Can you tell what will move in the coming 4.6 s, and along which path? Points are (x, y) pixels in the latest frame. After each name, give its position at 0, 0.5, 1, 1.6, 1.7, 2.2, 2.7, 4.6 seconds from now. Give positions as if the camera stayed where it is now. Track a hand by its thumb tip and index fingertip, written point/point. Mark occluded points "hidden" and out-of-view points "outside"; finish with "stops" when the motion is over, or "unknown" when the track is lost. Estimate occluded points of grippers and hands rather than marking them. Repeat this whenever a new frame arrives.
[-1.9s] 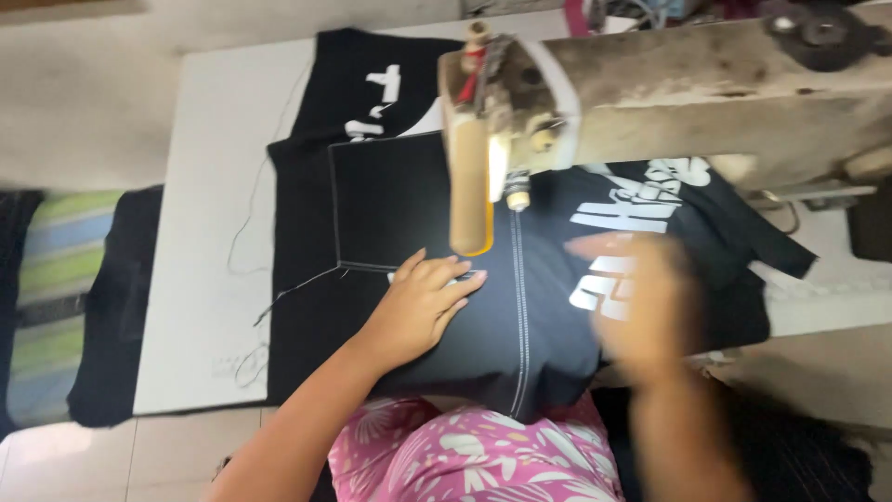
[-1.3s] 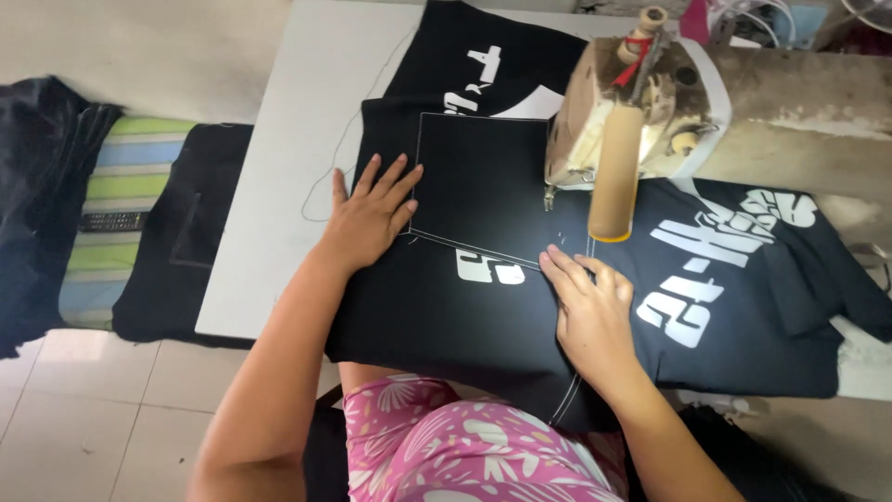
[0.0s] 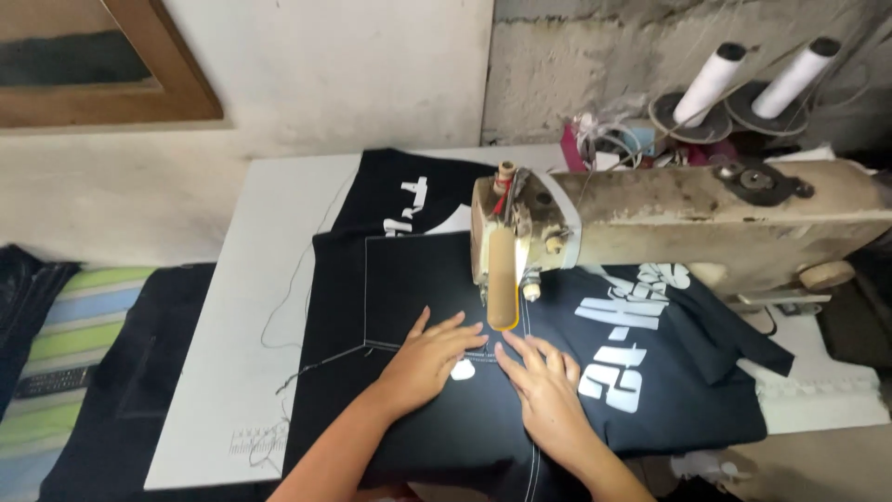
black garment with white lettering and stitched pocket: (446, 293) (449, 293) (444, 295) (452, 305) (451, 304) (450, 300) (447, 304) (444, 252)
left hand: (458, 354)/(486, 344) (457, 354)/(488, 344) (441, 362)/(490, 354) (357, 321)/(359, 289) (356, 319)/(357, 288) (450, 366)/(476, 346) (469, 381)/(486, 356) (462, 314)/(468, 300)
right hand: (518, 379)/(494, 352) (519, 381)/(491, 357) (518, 381)/(492, 357) (528, 377)/(489, 358) (528, 376)/(488, 357) (524, 379)/(491, 360) (530, 387)/(496, 360) (826, 351)/(823, 322)

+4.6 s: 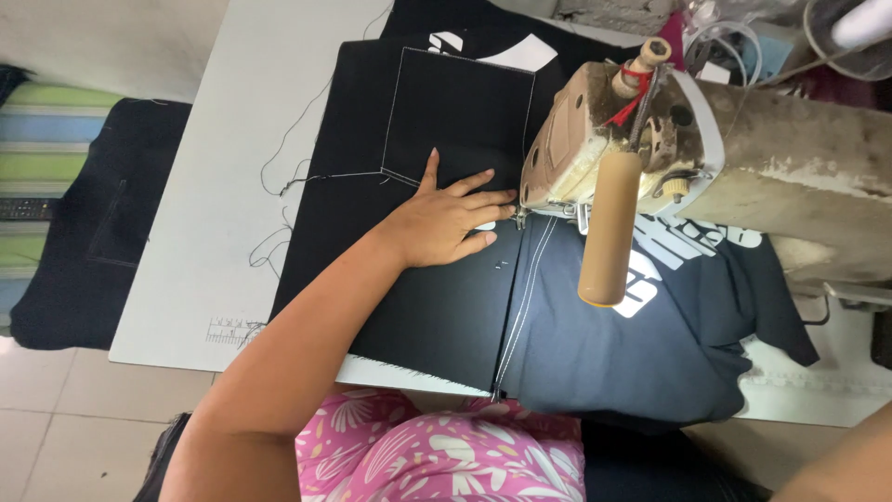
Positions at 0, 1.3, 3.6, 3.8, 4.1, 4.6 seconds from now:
black garment with white lettering and stitched pocket: (488, 156) (454, 271) (455, 264) (448, 267) (444, 260) (492, 305)
left hand: (495, 238)/(502, 220) (451, 292)/(434, 241) (492, 203)/(498, 168) (490, 201)/(496, 162) (484, 186)/(483, 143) (483, 334)/(486, 275)
right hand: (848, 342)/(860, 315) (560, 324)/(571, 278) unknown

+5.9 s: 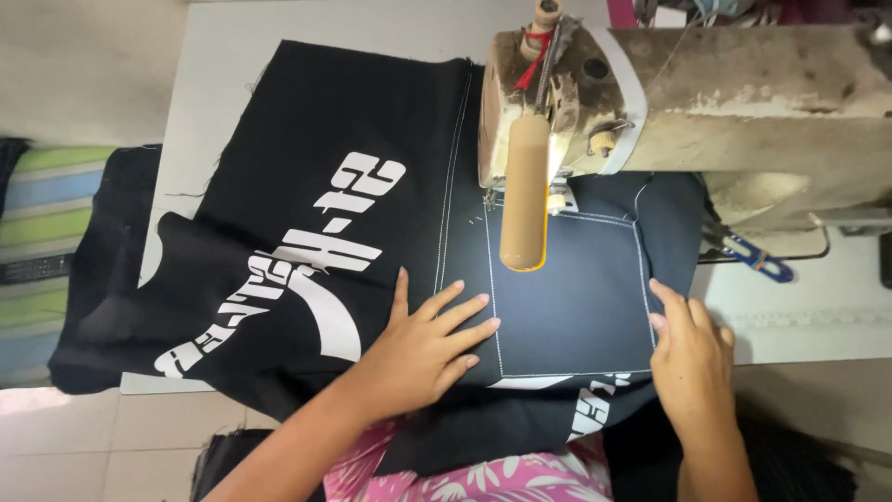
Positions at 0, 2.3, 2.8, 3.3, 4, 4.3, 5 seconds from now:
black garment with white lettering and stitched pocket: (481, 272) (449, 177) (457, 183) (449, 180) (454, 230) (475, 234) (463, 219)
left hand: (475, 355)/(497, 322) (508, 288)/(495, 240) (512, 290)/(498, 239) (509, 291)/(496, 241) (417, 225)/(439, 175) (486, 318)/(503, 273) (477, 331)/(499, 302)

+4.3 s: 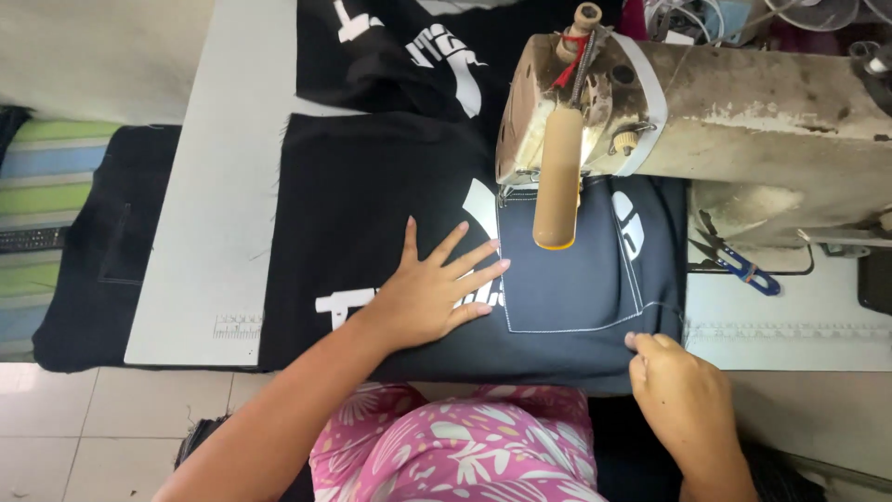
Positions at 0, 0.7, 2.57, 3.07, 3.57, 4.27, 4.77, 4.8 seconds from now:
black garment with white lettering and stitched pocket: (481, 230) (470, 215) (465, 154) (459, 136) (496, 174) (583, 257) stops
left hand: (489, 310)/(508, 268) (480, 322)/(502, 295) (498, 244)/(509, 222) (495, 243)/(505, 219) (455, 180)/(460, 150) (481, 345)/(505, 307) (462, 336)/(510, 323) (460, 334)/(510, 321)
right hand: (649, 362)/(630, 340) (640, 338)/(622, 316) unknown

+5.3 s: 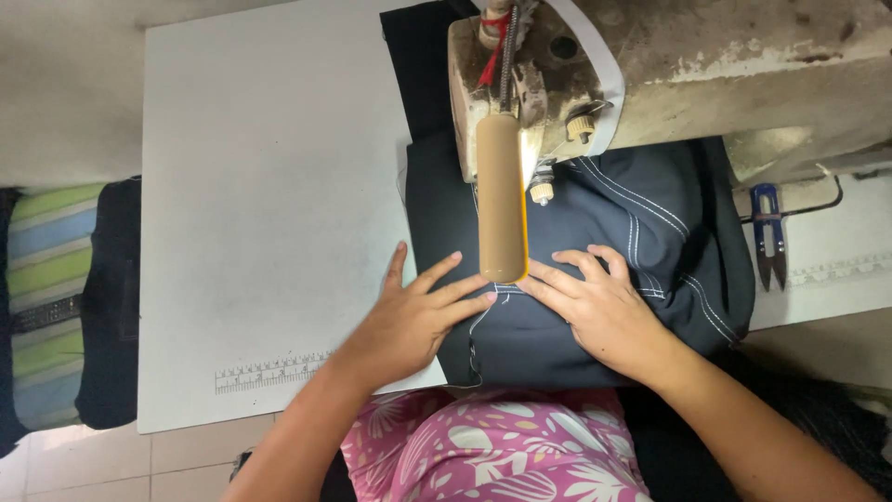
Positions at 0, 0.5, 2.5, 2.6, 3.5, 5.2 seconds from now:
black garment with white lettering and stitched pocket: (564, 230) (573, 201) (572, 199) (575, 200) (413, 187) (245, 152)
left hand: (452, 317)/(492, 302) (438, 256)/(470, 253) (480, 156)/(480, 105) (468, 144)/(471, 100) (463, 249)/(462, 205) (250, 153)/(194, 125)
right hand: (557, 300)/(522, 280) (546, 239)/(506, 230) unknown

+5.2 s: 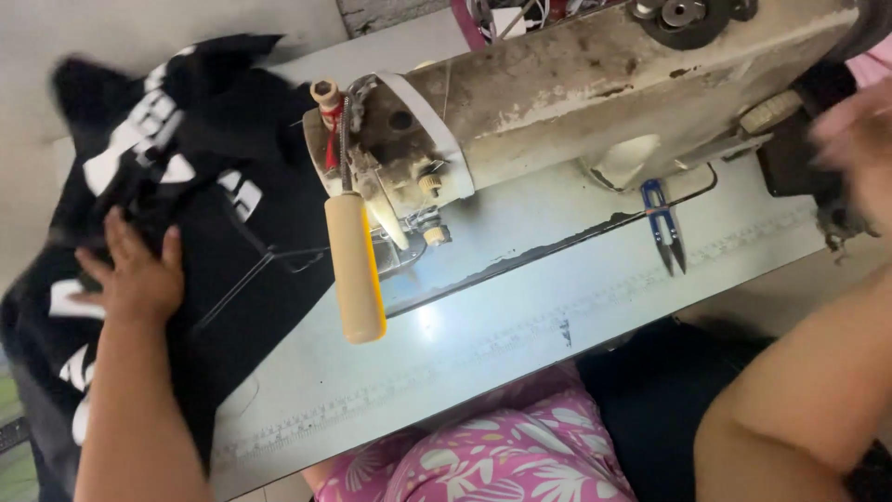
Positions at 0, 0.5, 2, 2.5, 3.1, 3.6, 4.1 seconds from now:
black garment with white lettering and stitched pocket: (174, 230) (244, 364) (181, 383) (215, 393) (227, 368) (226, 343) (276, 312)
blue thread snips: (662, 226) (630, 234) (417, 363) (359, 408) (381, 393) (606, 273) hidden
left hand: (178, 231)/(119, 215) (256, 388)/(219, 374) (240, 359)/(271, 333) (285, 400)/(335, 381) (314, 394)/(348, 375) (292, 249)/(267, 216) (338, 240)/(311, 207)

